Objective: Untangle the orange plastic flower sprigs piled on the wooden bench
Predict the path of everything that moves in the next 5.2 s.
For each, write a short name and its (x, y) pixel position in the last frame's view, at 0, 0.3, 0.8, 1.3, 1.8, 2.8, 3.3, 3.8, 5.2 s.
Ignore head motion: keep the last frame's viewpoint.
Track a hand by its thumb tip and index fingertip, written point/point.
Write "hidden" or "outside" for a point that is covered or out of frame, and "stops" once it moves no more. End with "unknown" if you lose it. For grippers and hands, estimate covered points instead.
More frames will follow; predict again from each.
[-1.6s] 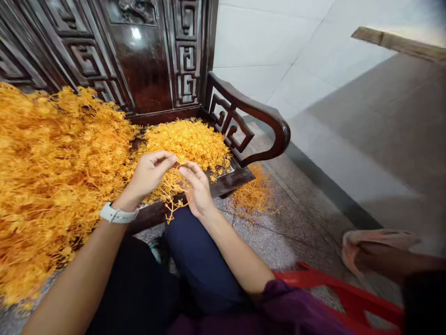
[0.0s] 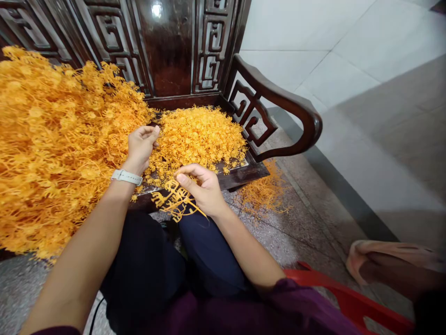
orange plastic sprig, mostly bare stems: (176, 198) (176, 193) (184, 182) (185, 172) (185, 181) (179, 183) (178, 181) (171, 197) (188, 181)
left hand: (161, 126)/(156, 130) (174, 139)/(171, 125) (188, 147)/(182, 153) (193, 151)/(191, 153) (197, 141)/(189, 148) (196, 144)/(194, 155) (199, 151)/(185, 144) (165, 121)/(153, 126) (200, 151)/(189, 149)
right hand: (177, 177)/(176, 176) (179, 165)/(180, 165) (199, 155)/(202, 158) (188, 159)/(190, 153) (198, 153)/(199, 163) (192, 157)/(190, 166) (187, 158)/(186, 162) (172, 176)/(168, 179) (199, 156)/(203, 159)

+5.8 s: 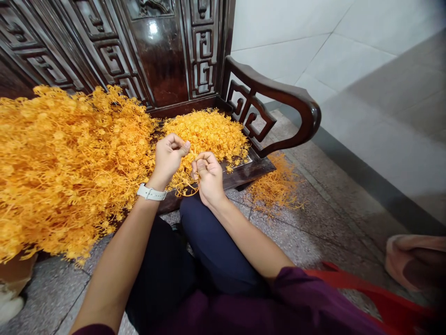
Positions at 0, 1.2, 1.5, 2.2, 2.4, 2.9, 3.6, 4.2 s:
orange plastic sprig, mostly bare stems: (188, 181) (185, 179) (192, 167) (210, 155) (204, 157) (186, 173) (181, 188) (178, 189)
left hand: (192, 145)/(183, 148) (198, 156)/(191, 155) (201, 137)/(184, 139) (215, 105)/(204, 99) (211, 126)/(197, 121) (198, 173)/(191, 158) (176, 187)/(176, 190) (171, 175)/(171, 176)
right hand: (195, 156)/(198, 161) (189, 162)/(193, 156) (195, 157)/(198, 155) (204, 123)/(225, 142) (199, 139)/(223, 150) (182, 147)/(208, 159) (211, 124)/(216, 138) (213, 99)/(209, 111)

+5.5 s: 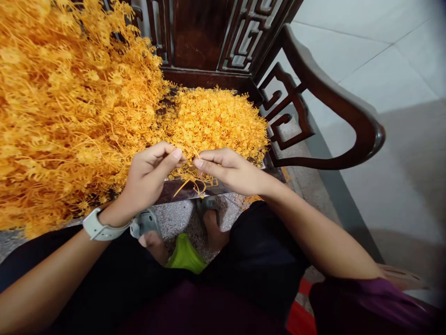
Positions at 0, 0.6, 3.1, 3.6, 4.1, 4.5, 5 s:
orange plastic sprig, mostly bare stems: (190, 175) (223, 167) hidden hidden hidden hidden hidden
orange plastic sprig with flower heads: hidden hidden hidden hidden hidden (136, 144) (153, 126)
left hand: (182, 154)/(185, 164) (181, 161)/(178, 176) unknown
right hand: (191, 165)/(208, 179) (232, 141)/(231, 147) unknown

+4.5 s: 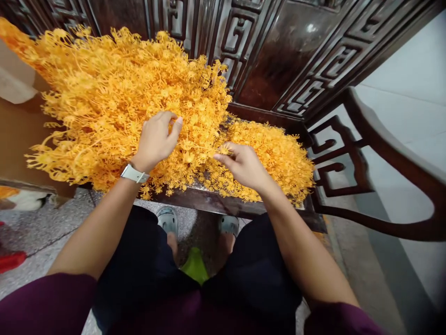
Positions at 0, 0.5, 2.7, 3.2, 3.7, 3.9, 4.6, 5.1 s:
orange plastic sprig with flower heads: (211, 154) (240, 147) (361, 128) outside outside (424, 226) (256, 220) (264, 229)
left hand: (181, 120)/(179, 122) (182, 120)/(175, 116) (176, 158)/(172, 130) unknown
right hand: (212, 155)/(225, 162) (244, 148)/(255, 155) (390, 145)/(401, 149) outside unknown

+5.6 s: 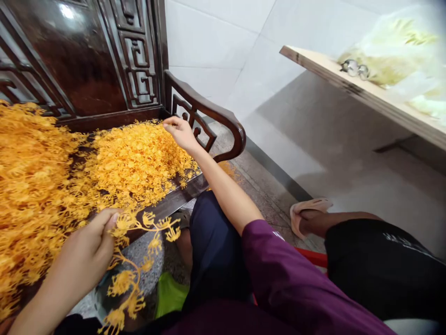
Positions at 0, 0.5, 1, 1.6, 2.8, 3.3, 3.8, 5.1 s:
orange plastic sprig with flower heads: (130, 239) (117, 234) (129, 256) (147, 233) (117, 279) (132, 251) (148, 251) (132, 252)
right hand: (162, 125)/(163, 127) (105, 159)/(109, 169) (119, 151)/(129, 155) (150, 130)/(152, 135) (119, 169)/(126, 165) (128, 157)/(136, 154) (166, 134)/(170, 128) (129, 151)/(144, 158)

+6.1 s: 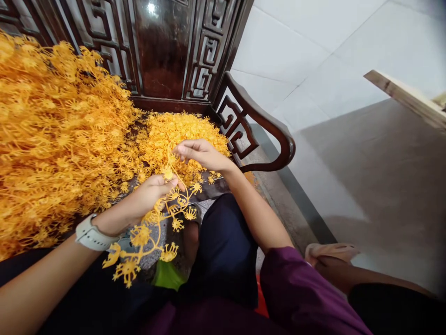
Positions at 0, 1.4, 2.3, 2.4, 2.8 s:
orange plastic sprig with flower heads: (155, 223) (154, 224) (158, 208) (157, 208) (155, 211)
left hand: (186, 181)/(183, 190) (187, 178)/(181, 184) (194, 167)/(186, 175) (195, 168)/(185, 175) (193, 169)/(182, 179)
right hand: (177, 150)/(176, 159) (214, 119)/(214, 117) (207, 122)/(204, 127) (195, 136)/(190, 142) (196, 129)/(196, 137)

